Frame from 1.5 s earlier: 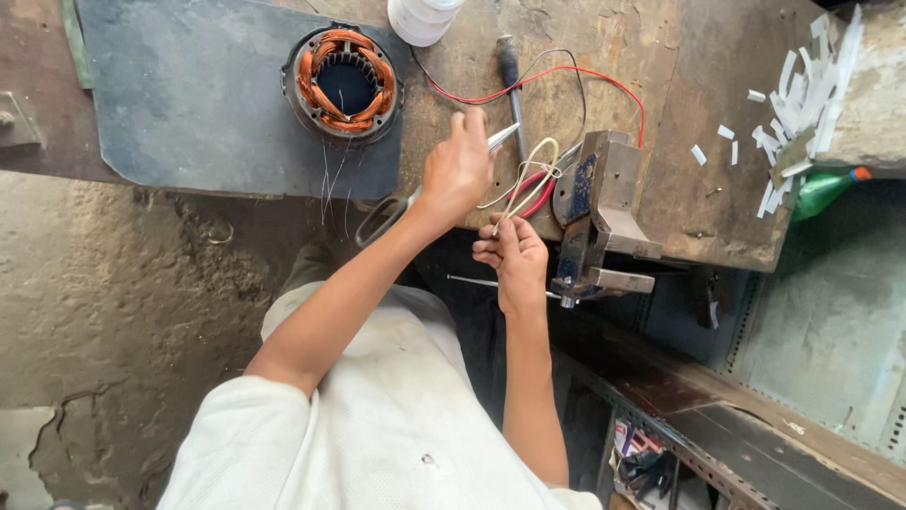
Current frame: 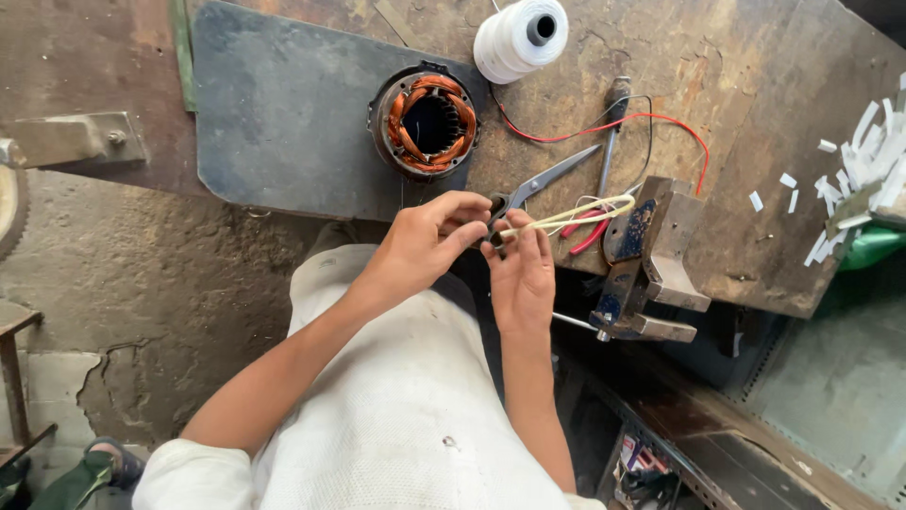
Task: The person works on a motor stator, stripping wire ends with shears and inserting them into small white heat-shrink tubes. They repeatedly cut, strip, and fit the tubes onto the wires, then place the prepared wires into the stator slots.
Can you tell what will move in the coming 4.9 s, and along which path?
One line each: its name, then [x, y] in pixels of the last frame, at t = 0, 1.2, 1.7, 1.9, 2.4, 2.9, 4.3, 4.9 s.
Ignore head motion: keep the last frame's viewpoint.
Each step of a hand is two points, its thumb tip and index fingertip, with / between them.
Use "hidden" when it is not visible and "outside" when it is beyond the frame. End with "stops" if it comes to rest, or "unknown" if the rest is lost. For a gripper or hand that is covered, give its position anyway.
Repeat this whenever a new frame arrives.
large steel shears: [521, 195] [521, 195] [521, 195] [521, 195] [521, 195] [521, 195] [565, 295] [549, 247]
long cream sleeve tubing: [569, 217] [439, 235] [437, 185] [437, 180] [438, 191] [572, 214] [652, 205] [630, 227]
left hand: [481, 230]/[485, 204] [426, 231]/[434, 214] [414, 172]/[417, 164] [411, 168]/[412, 159] [410, 198]/[399, 156] [536, 211]/[531, 202] [592, 197]/[579, 194] [573, 217]/[563, 212]
right hand: [530, 234]/[520, 219] [447, 239]/[450, 228] [455, 199]/[457, 179] [458, 193]/[457, 172] [469, 203]/[472, 191] [578, 234]/[588, 219] [539, 345]/[535, 301] [539, 291]/[529, 254]

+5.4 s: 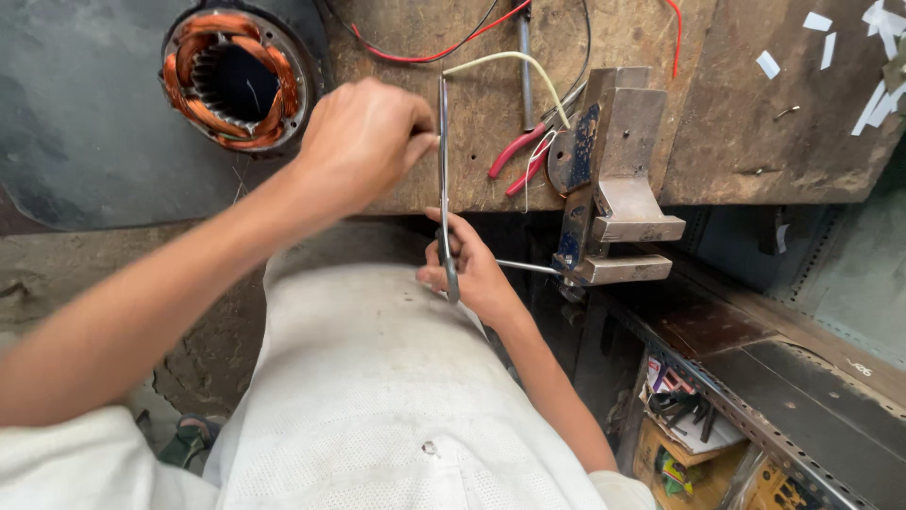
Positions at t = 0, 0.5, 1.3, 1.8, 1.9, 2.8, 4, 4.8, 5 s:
large steel shears: [444, 191] [420, 139] [410, 126] [410, 126] [410, 126] [410, 126] [410, 126] [484, 226] [475, 226]
long cream sleeve tubing: [521, 58] [521, 58] [483, 129] [488, 94] [490, 90] [488, 101] [499, 88] [473, 101] [489, 144]
left hand: [434, 140]/[427, 131] [411, 150]/[403, 140] [455, 146]/[460, 129] [453, 112]/[451, 98] [454, 112]/[454, 101] [467, 126]/[469, 111] [479, 119]/[480, 104] [434, 113]/[446, 92] [447, 154]/[457, 138]
right hand: [414, 281]/[429, 213] [453, 178]/[458, 147] [494, 131]/[504, 97] [512, 149]/[513, 114] [501, 153]/[502, 119] [472, 146]/[476, 132] [480, 142]/[489, 136] [475, 335]/[462, 264] [483, 334]/[458, 244]

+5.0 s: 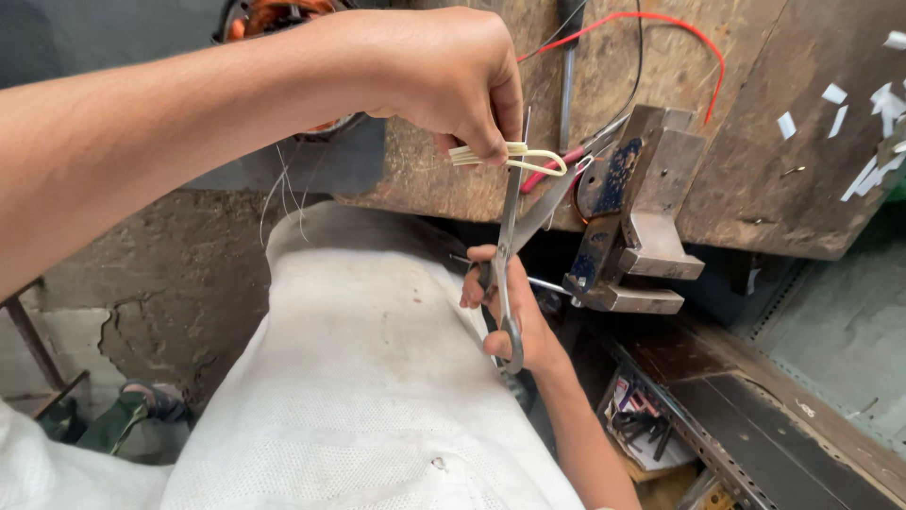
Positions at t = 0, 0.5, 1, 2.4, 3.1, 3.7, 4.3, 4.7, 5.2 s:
large steel shears: [505, 241] [512, 228] [494, 216] [417, 188] [417, 188] [417, 188] [558, 179] [519, 156] [411, 313]
red insulated wire: [609, 18] [609, 18] [609, 18] [625, 57] outside outside outside stops
black insulated wire: [578, 11] [578, 11] [578, 11] [616, 67] outside [211, 153] [108, 73] [21, 69] [132, 41]
long cream sleeve tubing: [538, 160] [528, 191] [512, 123] stops
left hand: [494, 164]/[504, 148] [485, 191]/[498, 177] [443, 162]/[464, 155] [412, 70]/[417, 52] outside [73, 182]/[72, 153] [235, 202]/[219, 166] [263, 232]/[242, 208] [357, 293]/[344, 275]
right hand: [499, 354]/[474, 254] [509, 318]/[480, 233] [464, 305]/[477, 229] [747, 151]/[778, 94] [198, 302]/[158, 250] [429, 242]/[434, 218] [553, 212]/[586, 177] [526, 220]/[546, 181] [325, 359]/[382, 320]

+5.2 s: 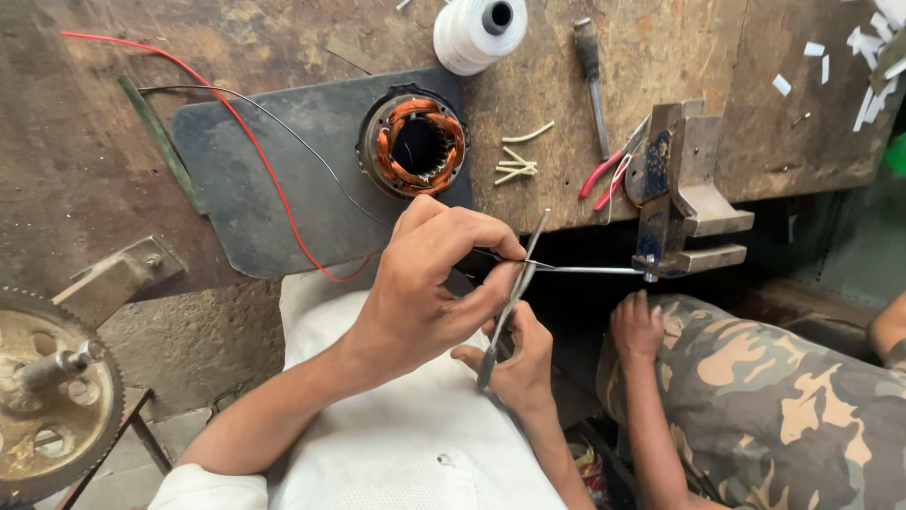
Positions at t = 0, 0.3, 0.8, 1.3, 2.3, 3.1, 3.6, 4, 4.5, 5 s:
large steel shears: [512, 300] [513, 295] [524, 277] [569, 232] [631, 283] [625, 280] [632, 256] [824, 255] [580, 75] [820, 133]
red insulated wire: [255, 142] [255, 142] [255, 142] [255, 142] [255, 142] [255, 142] [255, 142] [255, 142] [255, 142] [286, 188]
black insulated wire: [319, 159] [331, 164] [331, 169] [334, 205] [597, 164] [670, 262] [612, 163] [580, 109] [554, 65] [591, 16]
left hand: [508, 270]/[504, 256] [510, 261]/[512, 249] [501, 243]/[507, 231] [470, 248]/[467, 228] [608, 207]/[649, 178] [633, 288]/[700, 258] [630, 251]/[679, 228] [860, 254]/[879, 228] [322, 337]/[342, 320] [367, 291]/[355, 275]
right hand: [457, 357]/[488, 316] [457, 331]/[500, 305] [482, 294]/[521, 295] [458, 255]/[473, 233] [558, 299]/[580, 286] [584, 292]/[615, 274] [573, 286]/[618, 267] [638, 249]/[725, 264] [571, 151]/[619, 138] [748, 156]/[810, 136]

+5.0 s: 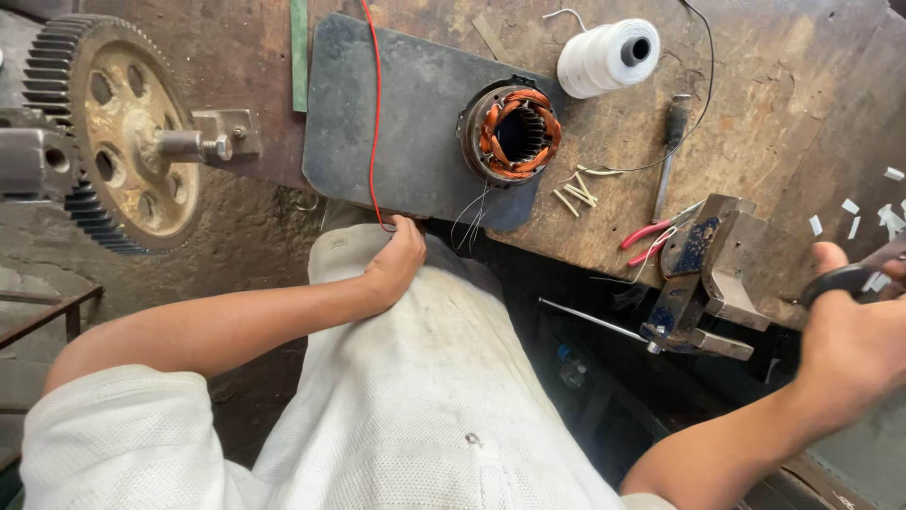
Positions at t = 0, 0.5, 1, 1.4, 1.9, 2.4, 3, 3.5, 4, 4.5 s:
large steel shears: [885, 265] [598, 300] [486, 244] [492, 242] [557, 263] [561, 189] [640, 301] [675, 401] [674, 366] [694, 358]
red insulated wire: [377, 127] [384, 101] [340, 35] [324, 34] [365, 65] [410, 42] [505, 169] [783, 283] [849, 382] [834, 343]
left hand: [401, 251]/[397, 232] [457, 262]/[462, 251] [436, 222]/[459, 197] [431, 208]/[450, 184] [452, 205]/[457, 183] [465, 185]/[476, 165] outside [748, 280]/[774, 262] [736, 355]/[769, 342] [720, 330]/[757, 319]
right hand: [809, 264]/[872, 266] [527, 320]/[542, 296] [457, 285]/[480, 263] [468, 275]/[503, 261] [459, 296]/[500, 245] [453, 207]/[472, 189] [554, 296]/[555, 289] [581, 371]/[613, 364] [594, 362]/[618, 362] [615, 351]/[660, 363]

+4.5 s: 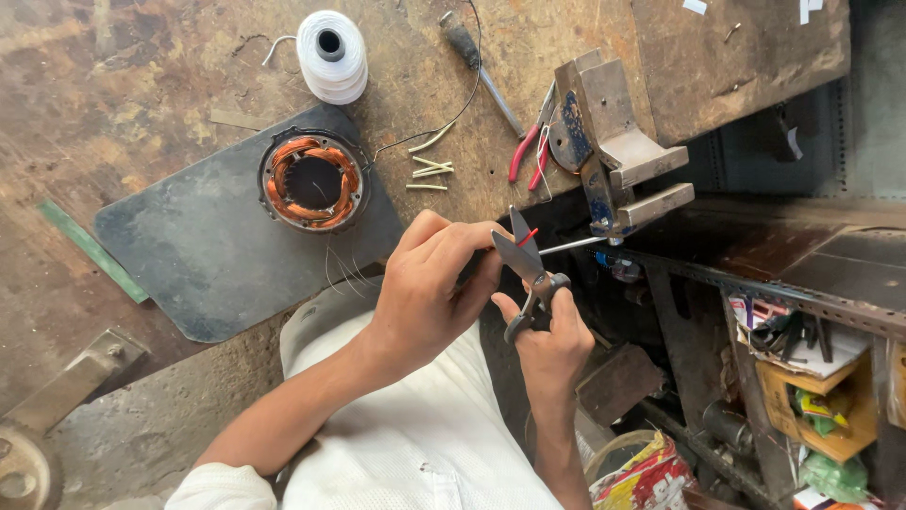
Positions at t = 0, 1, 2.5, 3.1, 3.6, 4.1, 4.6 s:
large steel shears: [535, 273] [480, 98] stops
red insulated wire: [525, 238] [378, 356] [310, 294] [361, 285] [401, 277] [295, 283] [302, 295]
short cream sleeve piece: hidden [407, 168] [421, 310] [432, 290] [449, 285] [444, 284] [443, 272]
left hand: [498, 257]/[501, 237] [405, 342]/[398, 335] [396, 297]/[377, 280] [381, 292]/[377, 279] [383, 285]/[376, 272] [389, 287]/[376, 257] [373, 302]/[370, 257]
right hand: [497, 299]/[538, 282] [450, 159]/[429, 142] [418, 283]/[423, 275] [418, 295]/[422, 274] [439, 290]/[445, 269] [427, 288]/[439, 270] [426, 282]/[434, 259]

